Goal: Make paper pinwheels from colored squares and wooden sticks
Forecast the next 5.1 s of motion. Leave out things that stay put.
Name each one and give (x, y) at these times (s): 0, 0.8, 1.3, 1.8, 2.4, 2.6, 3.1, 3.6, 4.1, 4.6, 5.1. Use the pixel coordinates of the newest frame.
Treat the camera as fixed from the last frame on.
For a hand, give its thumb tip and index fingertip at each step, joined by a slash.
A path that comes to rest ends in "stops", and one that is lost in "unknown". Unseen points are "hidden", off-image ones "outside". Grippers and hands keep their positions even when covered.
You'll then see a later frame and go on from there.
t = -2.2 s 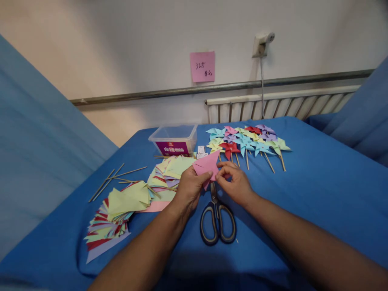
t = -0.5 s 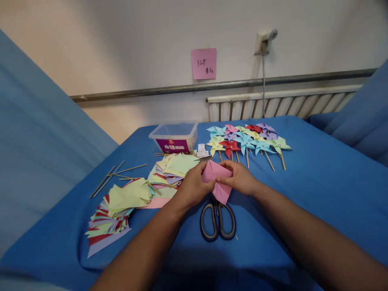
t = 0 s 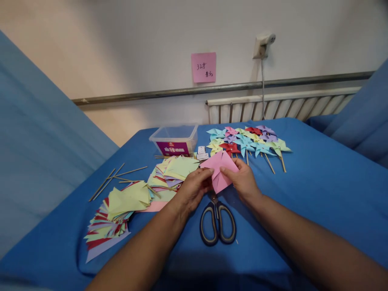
pink paper pinwheel: (219, 171) (212, 170) (206, 168) (207, 168) (208, 168) (208, 168) (208, 169) (208, 168) (209, 170) (219, 187) (219, 172)
left hand: (216, 171)/(213, 172) (213, 172)/(206, 174) (206, 169)/(203, 168) (212, 173)/(208, 172) (215, 174)/(210, 175) (215, 174)/(209, 175) (214, 174)/(206, 178) (215, 174)/(206, 178) (214, 175)/(207, 177) (216, 191)/(215, 189) (216, 174)/(214, 172)
right hand: (220, 168)/(224, 164) (223, 169)/(226, 158) (216, 185)/(208, 174) (215, 177)/(216, 180) (218, 175)/(219, 180) (218, 175)/(219, 180) (217, 176)/(219, 180) (218, 175)/(219, 180) (218, 172)/(220, 171) (216, 186)/(215, 174) (217, 170)/(222, 165)

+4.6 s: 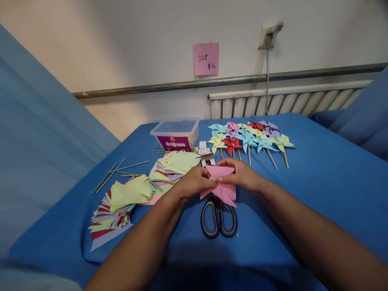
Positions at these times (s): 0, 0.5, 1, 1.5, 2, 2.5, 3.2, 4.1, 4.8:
pink paper pinwheel: (219, 182) (220, 167) (218, 168) (208, 164) (209, 167) (212, 168) stops
left hand: (217, 186)/(215, 184) (217, 168)/(214, 167) (220, 170)/(218, 166) (207, 164)/(207, 159) (212, 167)/(210, 165) (216, 169)/(212, 169) (217, 169)/(212, 171) (218, 170)/(214, 170) (217, 169)/(215, 169)
right hand: (217, 181)/(216, 168) (218, 165)/(223, 160) (217, 166)/(221, 162) (219, 176)/(213, 166) (215, 173)/(217, 176) (220, 169)/(222, 175) stops

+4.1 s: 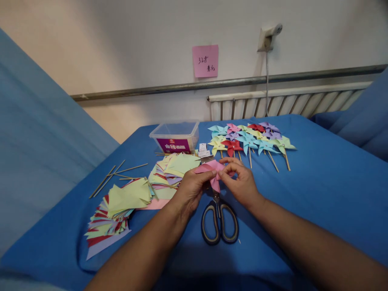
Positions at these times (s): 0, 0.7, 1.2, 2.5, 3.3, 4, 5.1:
pink paper pinwheel: (213, 172) (213, 172) (213, 171) (219, 186) (218, 170) (208, 166) (214, 167)
left hand: (219, 173)/(215, 174) (218, 172)/(216, 172) (219, 172)/(216, 171) (219, 189)/(219, 186) (219, 172)/(216, 170) (207, 167)/(204, 166) (217, 171)/(214, 170)
right hand: (221, 173)/(223, 179) (221, 172)/(223, 178) (220, 172)/(222, 178) (216, 186)/(216, 175) (218, 167)/(224, 162) (216, 181)/(212, 175) (220, 170)/(222, 176)

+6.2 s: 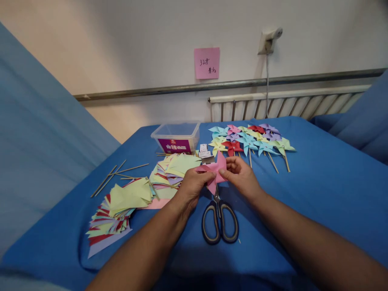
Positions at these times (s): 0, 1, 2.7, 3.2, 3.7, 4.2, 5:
pink paper pinwheel: (215, 171) (192, 157) (196, 159) (196, 159) (199, 160) (203, 161) (205, 161)
left hand: (217, 176)/(212, 177) (196, 158)/(191, 159) (199, 161)/(195, 160) (199, 161)/(196, 161) (203, 162)/(200, 162) (206, 164)/(202, 162) (207, 164)/(204, 164)

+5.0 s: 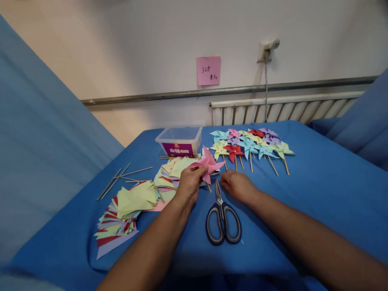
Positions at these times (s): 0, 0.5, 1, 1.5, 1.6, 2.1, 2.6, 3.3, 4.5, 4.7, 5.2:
pink paper pinwheel: (209, 164) (209, 165) (209, 166) (215, 166) (217, 165) (219, 169) (219, 168) (219, 168) (222, 170) stops
left hand: (210, 167)/(207, 167) (211, 168)/(207, 168) (209, 168)/(207, 168) (217, 170)/(215, 169) (218, 171)/(215, 171) (223, 172)/(217, 175) (222, 173)/(217, 174) (221, 173)/(217, 177) (223, 175)/(220, 175) (223, 176)/(220, 177) (223, 172)/(215, 178)
right hand: (224, 182)/(223, 184) (224, 182)/(224, 185) (227, 179)/(227, 183) (220, 175)/(216, 175) (221, 173)/(217, 174) (224, 172)/(222, 174) (225, 172)/(222, 175) (224, 172)/(223, 175) (222, 173)/(225, 176) (223, 173)/(226, 176) (221, 173)/(228, 178)

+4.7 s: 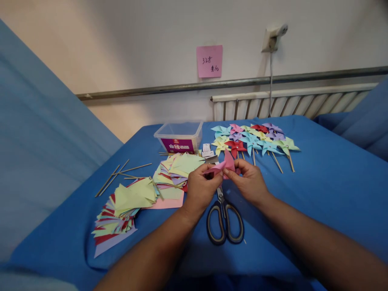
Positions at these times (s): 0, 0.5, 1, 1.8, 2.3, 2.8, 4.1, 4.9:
pink paper pinwheel: (223, 167) (222, 169) (222, 168) (214, 158) (204, 159) (191, 154) (203, 158) (212, 162)
wooden stick: (208, 184) (208, 184) (208, 184) (208, 184) (208, 184) (204, 174) (216, 196) (223, 188)
left hand: (225, 173)/(221, 174) (225, 169)/(216, 175) (224, 169)/(215, 170) (221, 170)/(221, 163) (207, 160)/(204, 164) (193, 154)/(191, 157) (205, 159)/(203, 160) (213, 166)/(211, 169)
right hand: (224, 170)/(227, 174) (223, 170)/(229, 176) (223, 169)/(228, 174) (220, 171)/(216, 164) (218, 181)/(210, 167) (208, 184)/(208, 179) (212, 199)/(208, 195) (220, 171)/(220, 176)

